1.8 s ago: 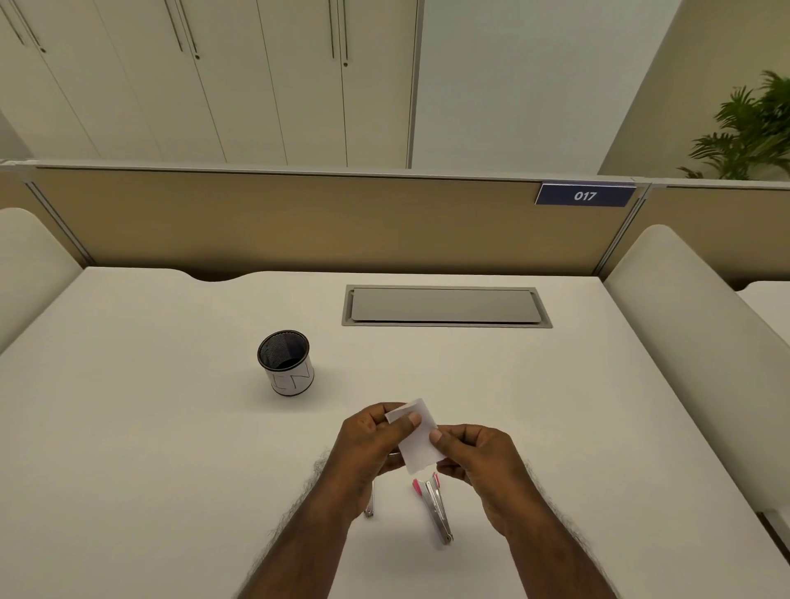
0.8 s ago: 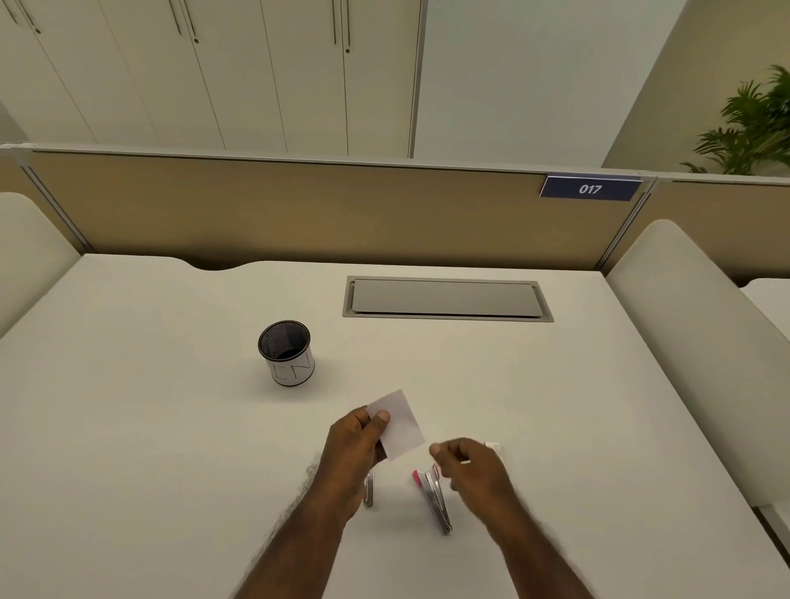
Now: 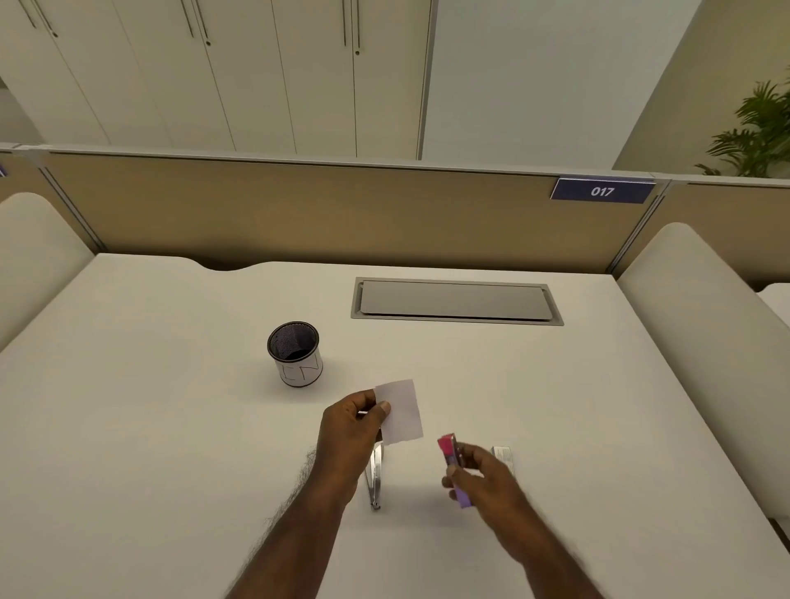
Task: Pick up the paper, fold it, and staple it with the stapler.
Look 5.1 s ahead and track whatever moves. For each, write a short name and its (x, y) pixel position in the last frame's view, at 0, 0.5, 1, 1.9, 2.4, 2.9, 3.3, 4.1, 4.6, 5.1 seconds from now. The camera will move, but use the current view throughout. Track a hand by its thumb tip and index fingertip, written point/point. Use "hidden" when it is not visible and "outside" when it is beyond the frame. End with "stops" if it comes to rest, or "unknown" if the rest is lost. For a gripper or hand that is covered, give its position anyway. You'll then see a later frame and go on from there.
folded white paper: (399, 411) (414, 419) (416, 427) (429, 440) (395, 404) (400, 375) (424, 308) (406, 221) (424, 254) (420, 273)
pink-tipped stapler: (454, 468) (447, 423) (445, 435) (437, 438) (453, 481) (446, 490) stops
left hand: (383, 406)/(390, 392) (398, 407)/(406, 396) (401, 412)/(407, 400) (417, 424)/(435, 417) (375, 405)/(380, 401) (387, 385)/(384, 377) (389, 308)/(401, 304) (382, 238)/(398, 217) (409, 252)/(422, 244) (409, 261)/(419, 258)
right hand: (451, 471)/(447, 453) (444, 420)/(439, 426) (435, 436)/(431, 432) (429, 437)/(432, 442) (431, 463)/(447, 471) (421, 482)/(446, 467) (453, 312)/(440, 299) (449, 268)/(450, 227) (449, 255)/(436, 242) (436, 268)/(425, 260)

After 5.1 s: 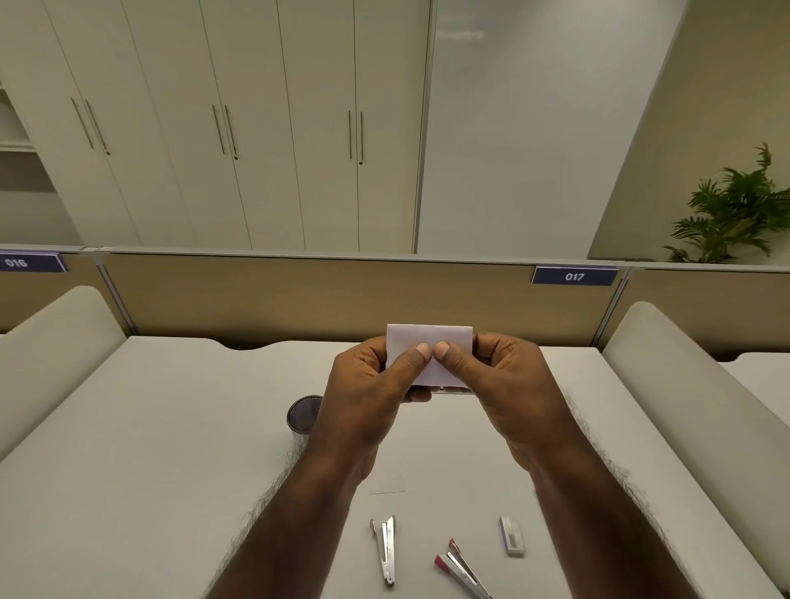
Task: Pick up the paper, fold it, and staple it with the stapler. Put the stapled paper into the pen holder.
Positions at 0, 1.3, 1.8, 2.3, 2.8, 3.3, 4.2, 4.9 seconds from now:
folded white paper: (430, 351) (371, 446) (357, 452) (311, 407) (302, 423) hidden hidden hidden
purple and silver stapler: (385, 550) (385, 550) (385, 550) (385, 550) (385, 550) (385, 550) (385, 550) (389, 532)
left hand: (421, 343)/(429, 340) (356, 435)/(366, 430) (325, 459)/(325, 446) (321, 495)/(309, 471) (321, 496)/(311, 478) (319, 492)/(311, 478) (375, 576)/(359, 543) (398, 541)/(374, 525)
right hand: (440, 347)/(432, 341) (395, 445)/(403, 419) (379, 449)/(375, 443) (327, 400)/(326, 396) (307, 411)/(312, 415) (319, 412)/(320, 411) outside/(474, 555) outside/(432, 562)

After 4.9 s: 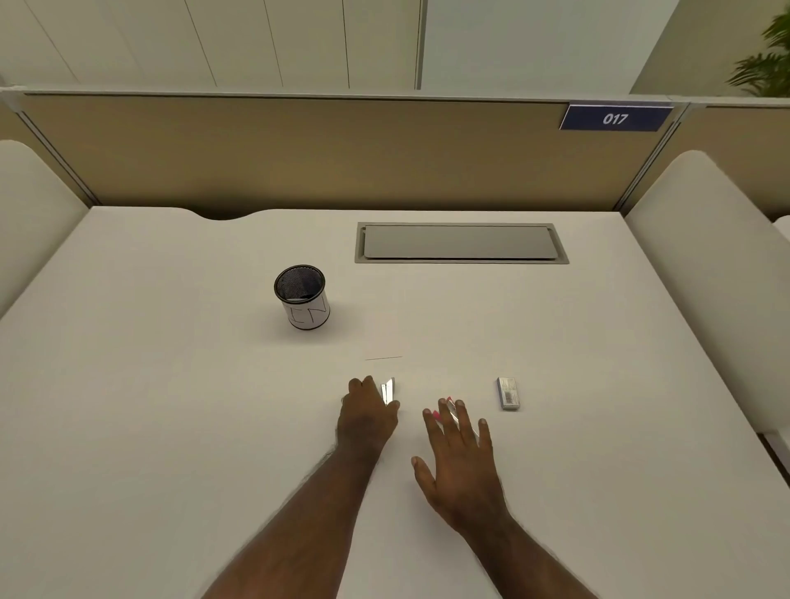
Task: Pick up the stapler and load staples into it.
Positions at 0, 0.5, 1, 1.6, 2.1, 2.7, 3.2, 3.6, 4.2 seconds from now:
purple and silver stapler: (388, 392) (396, 413) (415, 431) (416, 424) (407, 396) (404, 431) (406, 440) (404, 446) (408, 440)
left hand: (396, 400)/(372, 386) (400, 395)/(390, 381) (421, 406)/(419, 404) (411, 398)/(413, 401) (397, 377)/(408, 368) (400, 381)/(414, 380) (404, 389)/(418, 390) (401, 396)/(415, 398) (405, 390)/(419, 392)
right hand: (415, 460)/(429, 416) (421, 428)/(424, 395) (418, 404)/(417, 403) (424, 401)/(422, 402) (428, 402)/(440, 391) (412, 401)/(404, 370) (410, 399)/(402, 377) (407, 417)/(404, 409) (414, 406)/(407, 405)

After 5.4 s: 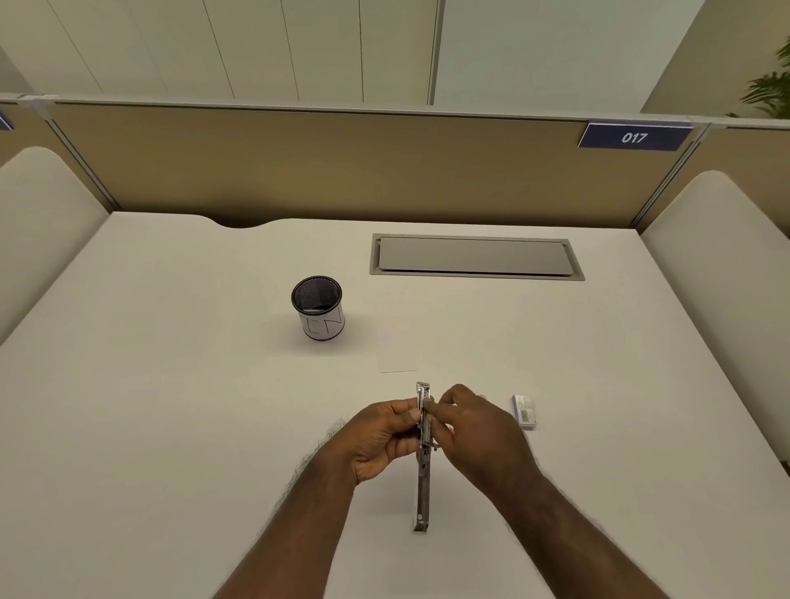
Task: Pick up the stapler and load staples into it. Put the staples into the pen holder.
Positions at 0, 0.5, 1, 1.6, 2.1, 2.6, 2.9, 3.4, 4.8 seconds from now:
purple and silver stapler: (423, 457) (421, 459) (422, 464) (418, 469) (416, 465) (407, 460) (400, 454) (405, 454) (395, 455)
short strip of staples: hidden hidden hidden hidden hidden (423, 423) (426, 414) (427, 420) (365, 364)
left hand: (420, 414)/(436, 409) (420, 416)/(435, 407) (422, 422)/(440, 414) (419, 427)/(436, 424) (421, 419)/(432, 420) (409, 422)/(417, 418) (403, 416)/(411, 421) (403, 410)/(402, 430) (356, 399)/(341, 370)
right hand: (432, 416)/(421, 405) (427, 424)/(417, 419) (429, 421)/(426, 421) (431, 431)/(430, 435) (420, 430)/(426, 434) (425, 428)/(430, 429) (428, 417)/(421, 411) (431, 424)/(427, 415) (364, 364)/(362, 360)

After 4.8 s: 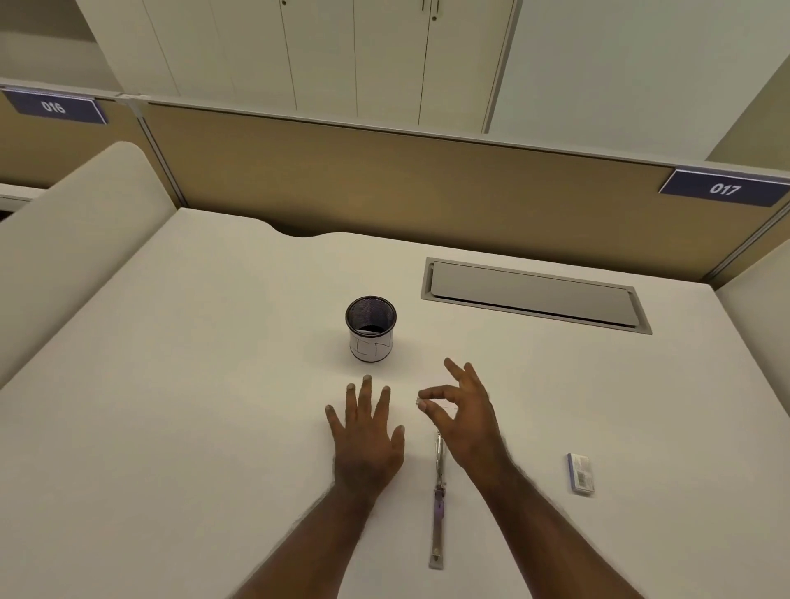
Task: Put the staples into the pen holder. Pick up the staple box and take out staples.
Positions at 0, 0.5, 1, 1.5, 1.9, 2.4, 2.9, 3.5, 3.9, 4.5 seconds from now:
small staple box: (580, 474) (580, 474) (580, 474) (580, 474) (580, 474) (570, 472) (606, 470) (596, 470) (599, 453) (604, 459)
short strip of staples: (420, 399) (377, 323) hidden hidden hidden hidden hidden hidden hidden hidden
left hand: (399, 432)/(386, 397) (386, 409)/(374, 374) (386, 410)/(375, 376) (396, 414)/(385, 386) (474, 464)/(466, 418) (549, 497)/(540, 445) (594, 465)/(598, 449) (583, 448)/(587, 448) (574, 430)/(582, 427) (587, 436)/(592, 434)
right hand: (418, 399)/(417, 394) (380, 322)/(378, 319) (369, 318)/(372, 315) (414, 383)/(428, 352) (544, 476)/(565, 447) (564, 501)/(571, 476) (599, 467)/(615, 453) (601, 494)/(597, 469) (627, 506)/(627, 499) (622, 489)/(614, 485)

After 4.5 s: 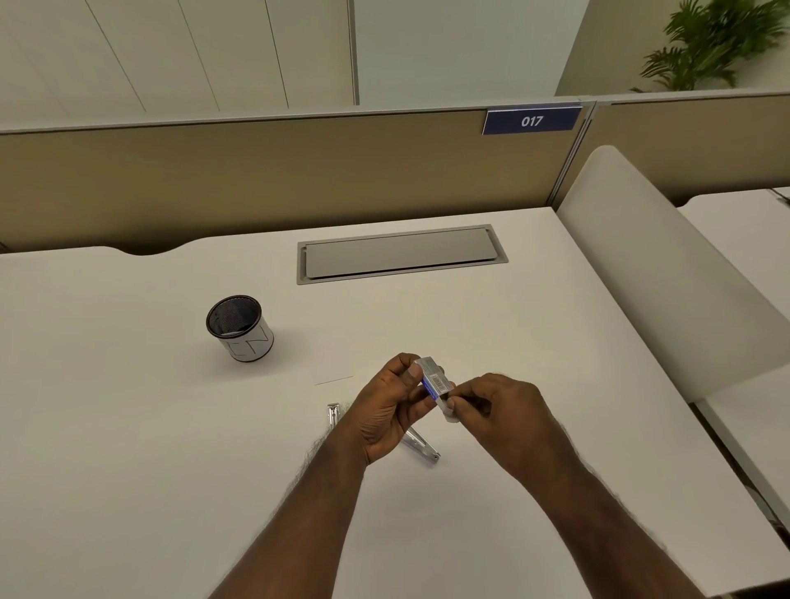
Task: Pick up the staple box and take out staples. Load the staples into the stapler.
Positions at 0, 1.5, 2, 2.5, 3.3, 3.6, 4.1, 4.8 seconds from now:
purple and silver stapler: (333, 415) (333, 415) (333, 415) (333, 415) (333, 415) (333, 415) (333, 415) (263, 451)
small staple box: (434, 382) (433, 376) (434, 378) (445, 387) (460, 400) stops
left hand: (418, 367)/(427, 364) (423, 369)/(431, 351) (428, 371)/(437, 353) (446, 388)/(455, 360) (363, 404)/(359, 371) (311, 421)/(294, 385) (304, 448)/(289, 421) (315, 420)/(334, 423)
right hand: (450, 402)/(445, 401) (490, 389)/(464, 387) (451, 405)/(452, 395) (454, 400)/(454, 372) (459, 406)/(467, 388) (475, 387)/(473, 374) (328, 440)/(342, 435) (328, 429)/(325, 430)

